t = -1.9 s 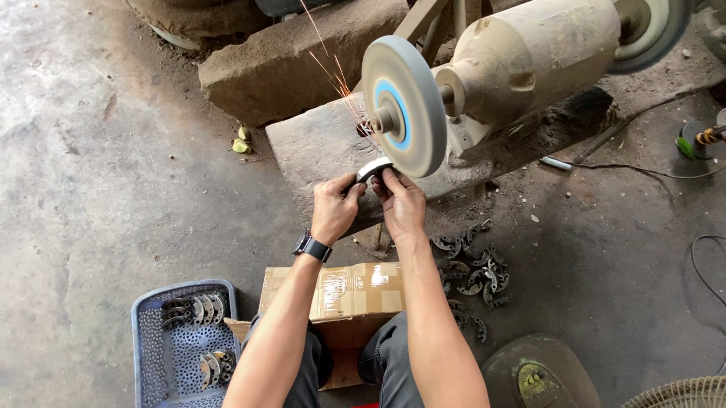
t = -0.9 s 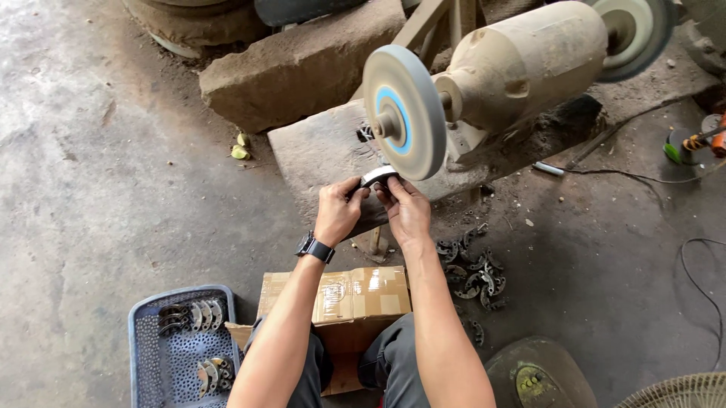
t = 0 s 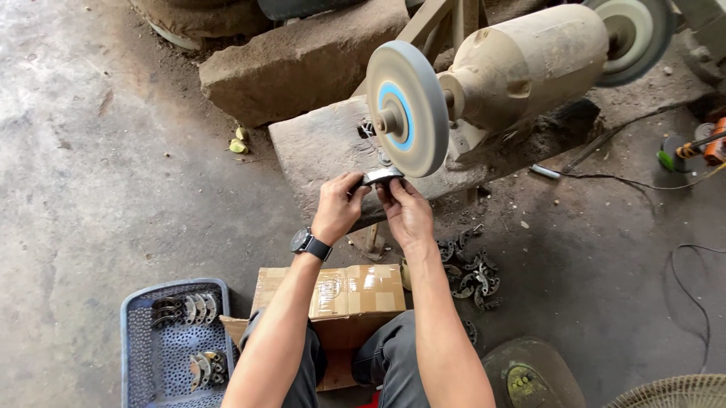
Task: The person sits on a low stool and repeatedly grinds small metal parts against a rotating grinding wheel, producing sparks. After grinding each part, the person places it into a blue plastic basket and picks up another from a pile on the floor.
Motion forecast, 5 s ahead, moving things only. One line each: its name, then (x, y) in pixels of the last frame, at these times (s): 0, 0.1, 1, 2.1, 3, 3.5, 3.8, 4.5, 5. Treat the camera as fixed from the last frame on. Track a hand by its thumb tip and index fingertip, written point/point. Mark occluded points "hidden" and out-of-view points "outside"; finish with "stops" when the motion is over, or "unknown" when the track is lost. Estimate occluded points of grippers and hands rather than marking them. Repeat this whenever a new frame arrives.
curved metal clutch shoe: (381, 176) (386, 178) (412, 179) (401, 176) (411, 179) (409, 180) (401, 178) (400, 182) (405, 177)
left hand: (365, 187)/(364, 176) (375, 187)/(373, 178) (409, 185)/(402, 183) (399, 185)/(394, 178) (409, 184)/(404, 178) (408, 187)/(403, 181) (398, 189)/(393, 185) (396, 190)/(392, 184) (404, 185)/(400, 175)
right hand: (396, 180)/(393, 172) (405, 182)/(403, 174) (440, 174)/(436, 166) (427, 175)/(421, 169) (436, 176)/(430, 168) (432, 178)/(428, 170) (424, 175)/(422, 167) (423, 177)/(420, 169) (429, 176)/(426, 168)

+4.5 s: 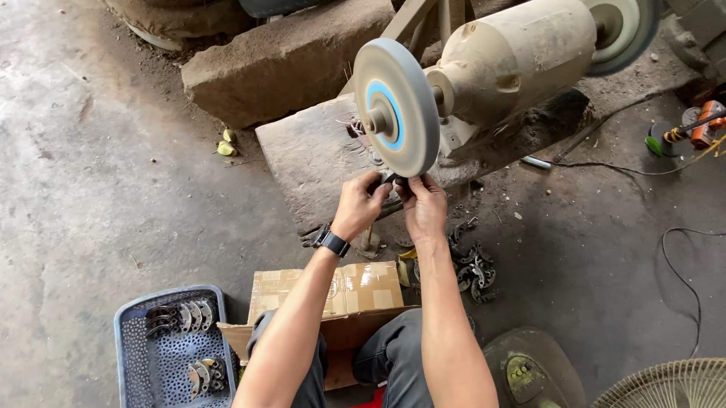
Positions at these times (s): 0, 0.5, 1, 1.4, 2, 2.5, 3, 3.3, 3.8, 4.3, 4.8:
curved metal clutch shoe: (390, 178) (396, 173) (394, 175) (377, 168) (387, 171) stops
left hand: (387, 186)/(383, 180) (394, 181)/(390, 172) (390, 180)/(386, 172) (364, 183)/(361, 172) (378, 185)/(376, 180) (373, 180)/(369, 171) (378, 182)/(374, 170) (374, 180)/(369, 170) (379, 177)/(375, 170) (378, 185)/(375, 177) (376, 179)/(374, 174)
right hand: (414, 173)/(410, 165) (420, 171)/(416, 164) (416, 174)/(413, 166) (395, 169)/(391, 164) (405, 172)/(402, 165) (400, 170)/(399, 163) (403, 173)/(399, 166) (401, 171)/(396, 164) (408, 171)/(402, 163) (403, 173)/(399, 167) (400, 169)/(397, 162)

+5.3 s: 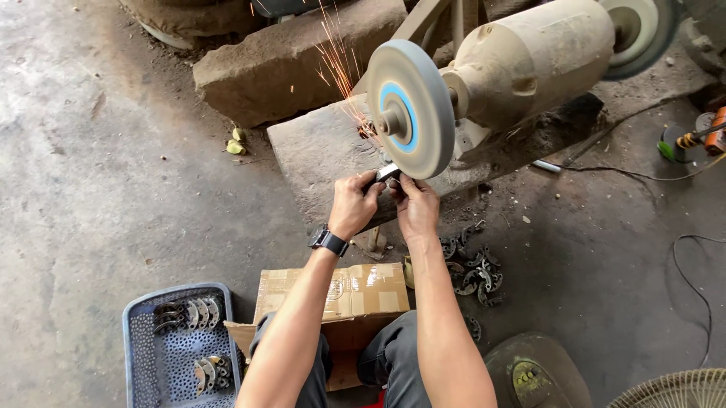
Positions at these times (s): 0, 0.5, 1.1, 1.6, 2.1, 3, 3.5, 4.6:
curved metal clutch shoe: (386, 172) (376, 174) (382, 170) (380, 171) (378, 173) (375, 174) (396, 179) (415, 179)
left hand: (379, 185)/(377, 175) (360, 188)/(358, 175) (372, 187)/(369, 178) (371, 186)/(370, 177) (365, 188)/(364, 178) (358, 186)/(358, 175) (392, 189)/(389, 182) (416, 185)/(408, 178)
right hand: (405, 173)/(402, 166) (390, 178)/(386, 173) (397, 174)/(393, 170) (398, 172)/(396, 167) (395, 176)/(391, 170) (392, 177)/(386, 172) (423, 181)/(418, 173) (444, 175)/(439, 168)

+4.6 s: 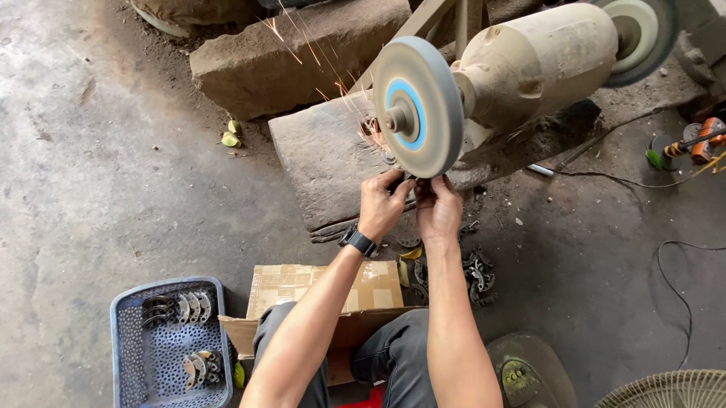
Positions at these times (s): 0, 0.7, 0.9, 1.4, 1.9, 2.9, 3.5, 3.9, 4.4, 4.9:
curved metal clutch shoe: (408, 177) (399, 176) (413, 178) (395, 176) (387, 177) (393, 174) (384, 174) (382, 169) (377, 168) (372, 173)
left hand: (410, 182)/(402, 175) (384, 178)/(383, 176) (394, 175)/(396, 177) (387, 188)/(391, 192) (372, 192)/(369, 179) (372, 184)/(376, 170) (370, 189)/(368, 180) (371, 185)/(370, 179) (366, 183)/(364, 175) (356, 185)/(353, 173)
right hand: (437, 173)/(432, 166) (412, 183)/(404, 179) (421, 185)/(414, 181) (414, 177)/(410, 173) (402, 180)/(396, 173) (409, 178)/(406, 170) (397, 179)/(395, 172) (397, 175)/(394, 170) (391, 174)/(388, 170) (388, 179)/(383, 174)

